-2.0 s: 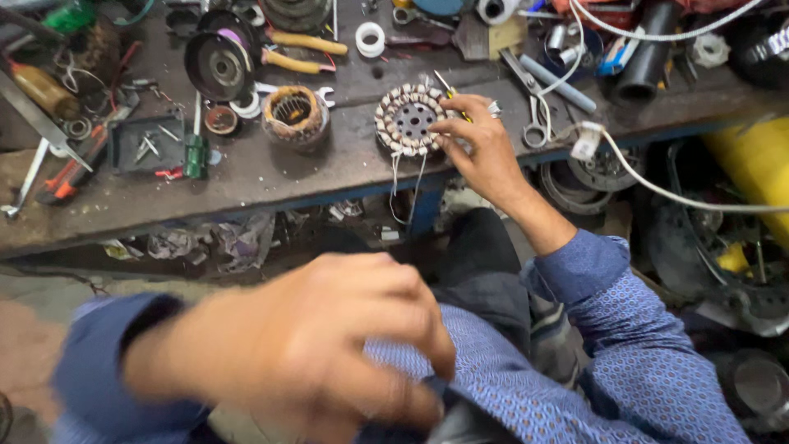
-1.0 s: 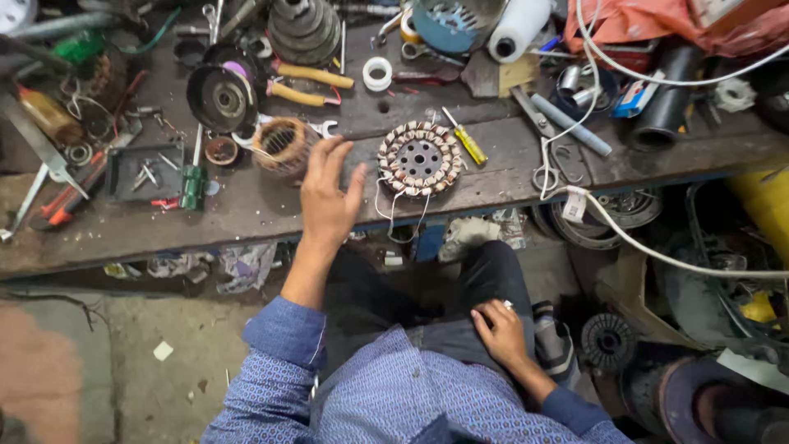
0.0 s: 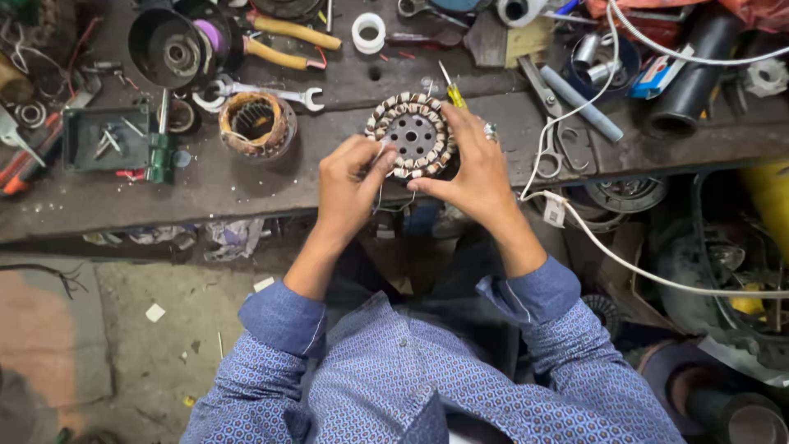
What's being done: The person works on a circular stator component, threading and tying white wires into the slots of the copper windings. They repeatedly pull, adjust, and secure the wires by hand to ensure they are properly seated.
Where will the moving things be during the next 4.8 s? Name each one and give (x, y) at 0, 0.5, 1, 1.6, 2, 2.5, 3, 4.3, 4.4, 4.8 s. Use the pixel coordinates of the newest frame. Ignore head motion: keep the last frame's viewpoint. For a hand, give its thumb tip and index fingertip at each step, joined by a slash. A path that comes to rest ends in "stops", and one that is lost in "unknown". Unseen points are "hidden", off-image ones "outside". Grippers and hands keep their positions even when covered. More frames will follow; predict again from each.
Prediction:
round stator with white-wrapped copper coils: (411, 136) (412, 141) (414, 144) (394, 148) stops
thin white tying wire: (381, 197) (380, 205) (404, 189) (434, 169) (408, 224) (397, 192) (397, 201) (400, 197) (401, 196) (401, 190)
left hand: (393, 153)/(390, 148) (403, 161)/(401, 154) (422, 165)/(419, 150) (430, 177)/(441, 139) (393, 243)/(395, 233) (404, 239)/(409, 211) (395, 239)/(396, 217) (373, 205)/(358, 205) (372, 202)/(358, 202) (404, 207)/(367, 204)
right hand: (411, 186)/(446, 103) (416, 193)/(448, 128) (419, 194)/(440, 138) (435, 183)/(437, 173) (424, 227)/(422, 219) (408, 225)/(408, 214) (405, 235)/(400, 226) (411, 159)/(407, 155) (414, 163)/(410, 158) (413, 160)/(415, 157)

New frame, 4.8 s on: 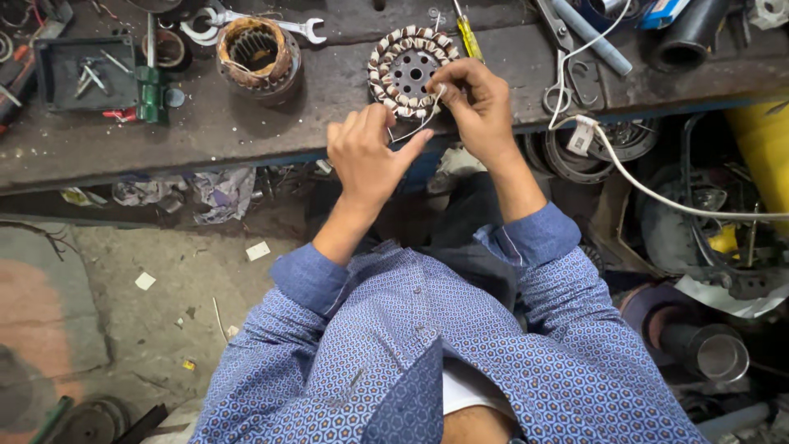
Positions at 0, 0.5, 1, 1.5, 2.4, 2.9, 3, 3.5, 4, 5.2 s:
round stator with white-wrapped copper coils: (414, 73) (414, 73) (414, 73) (409, 69) (435, 68) (467, 58) stops
thin white tying wire: (418, 126) (431, 113) (427, 138) (420, 131) (423, 117) (436, 118) (445, 126) (473, 171) (458, 66) (452, 77)
left hand: (428, 133)/(390, 129) (405, 133)/(399, 133) (392, 124)/(387, 127) (427, 129)/(413, 124) (398, 122)/(401, 126) (399, 125)/(402, 129) (404, 130)/(404, 134) (439, 163)/(451, 111) (454, 66)/(442, 3) (468, 404)/(584, 259)
right hand: (437, 84)/(439, 81) (440, 81)/(441, 77) (432, 90)/(430, 84) (425, 90)/(422, 77) (435, 115)/(446, 100) (434, 137)/(438, 129) (438, 156)/(441, 154) (437, 237)/(438, 234) (410, 171)/(403, 174) (425, 185)/(422, 187)

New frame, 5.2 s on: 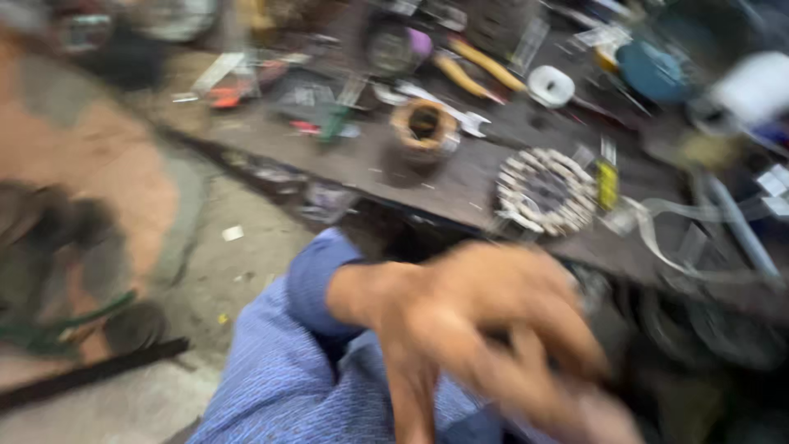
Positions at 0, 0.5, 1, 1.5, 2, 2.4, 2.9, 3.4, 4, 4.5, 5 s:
round stator with white-wrapped copper coils: (546, 192) (546, 192) (546, 192) (546, 192) (546, 192) (546, 192) (523, 189) (496, 185) (500, 182) (505, 183) (508, 187)
thin white tying wire: (505, 220) (537, 217) (514, 230) (499, 253) (499, 274) (490, 271) (498, 240) (498, 272) (518, 256) (537, 259) (539, 263)
left hand: outside/(553, 395) (490, 225)/(475, 209) (475, 213)/(472, 208) (474, 218)/(482, 196) (512, 198)/(533, 168) (491, 208)/(512, 198) (501, 219)/(502, 201) (493, 227)/(494, 213) (453, 375)/(462, 369) (512, 227)/(516, 216) (510, 226)/(509, 220)
right hand: (471, 271)/(468, 272) (480, 269)/(495, 255) (473, 248)/(490, 246) (457, 269)/(454, 259) (452, 319)/(447, 312) (440, 325)/(436, 321) (470, 249)/(478, 242) (485, 302)/(480, 312) (514, 293)/(514, 303) (549, 276)/(538, 284) (541, 279)/(536, 290)

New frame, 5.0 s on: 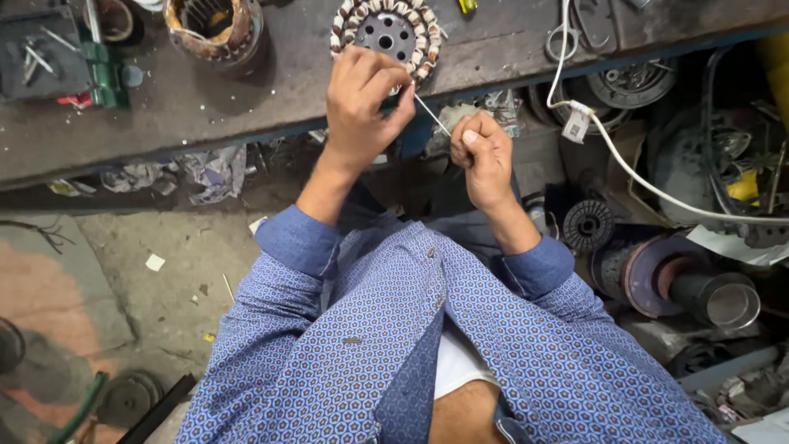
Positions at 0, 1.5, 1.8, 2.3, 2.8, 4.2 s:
thin white tying wire: (433, 116) (376, 129) (422, 161) (411, 111) (411, 144) (419, 82)
left hand: (409, 88)/(404, 82) (389, 182)/(385, 183) (353, 177)/(344, 178) (423, 200)/(399, 124) (410, 220)/(403, 147) (407, 93)/(406, 79)
right hand: (468, 130)/(470, 144) (395, 187)/(399, 156) (489, 151)/(479, 164) (405, 201)/(405, 181) (409, 208)/(406, 194) (446, 64)/(442, 54)

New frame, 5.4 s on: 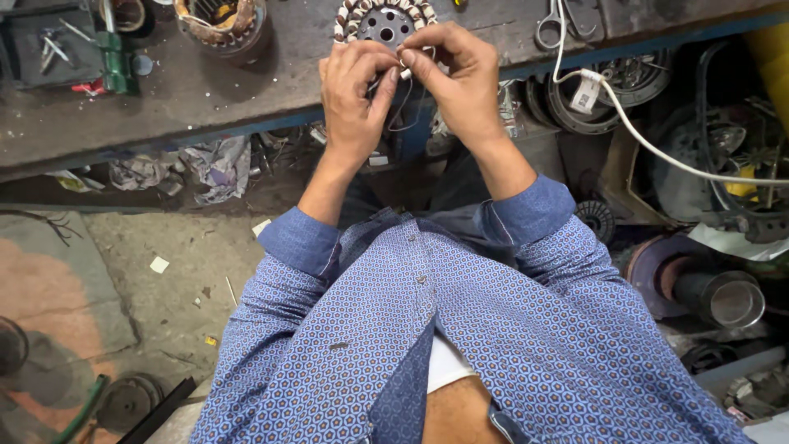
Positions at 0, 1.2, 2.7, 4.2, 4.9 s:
thin white tying wire: (404, 109) (443, 90) (425, 118) (429, 121) (415, 115)
left hand: (397, 71)/(394, 68) (431, 91)/(410, 71) (397, 96)/(399, 80) (403, 92)/(390, 70) (396, 86)/(388, 65)
right hand: (407, 52)/(410, 43) (448, 40)/(446, 36) (418, 38)/(417, 38) (416, 59)/(413, 57) (436, 46)/(439, 29)

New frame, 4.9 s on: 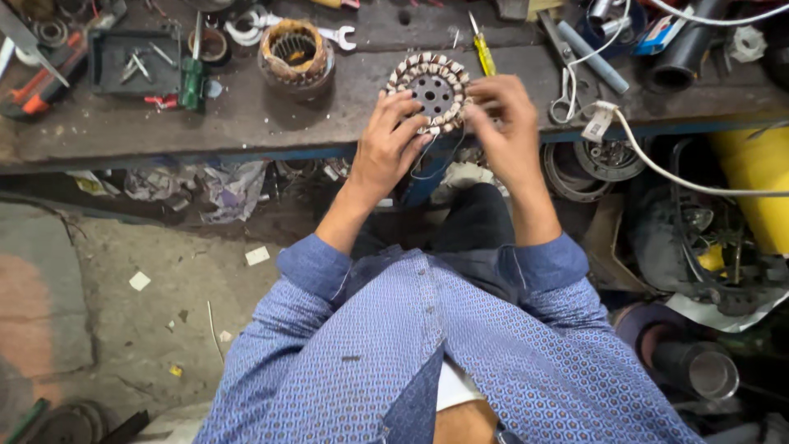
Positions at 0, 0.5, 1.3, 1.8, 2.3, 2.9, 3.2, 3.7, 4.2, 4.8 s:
thin white tying wire: (441, 163) (425, 169) (423, 169) (433, 165) (430, 169) (418, 162) (442, 191) (454, 206) (424, 170) (452, 197)
left hand: (426, 139)/(424, 121) (428, 136)/(427, 119) (422, 136)/(424, 120) (419, 139)/(425, 126) (419, 140)/(425, 128) (417, 140)/(423, 124) (420, 140)/(421, 115) (426, 139)/(428, 129) (436, 125)/(431, 123) (432, 133)/(431, 127)
right hand: (467, 112)/(471, 100) (439, 149)/(436, 148) (435, 142)/(439, 119) (452, 126)/(452, 118) (434, 116)/(435, 111) (426, 166)/(431, 159) (458, 252)/(460, 249) (502, 271)/(506, 271) (403, 219)/(404, 220) (475, 248)/(476, 262)

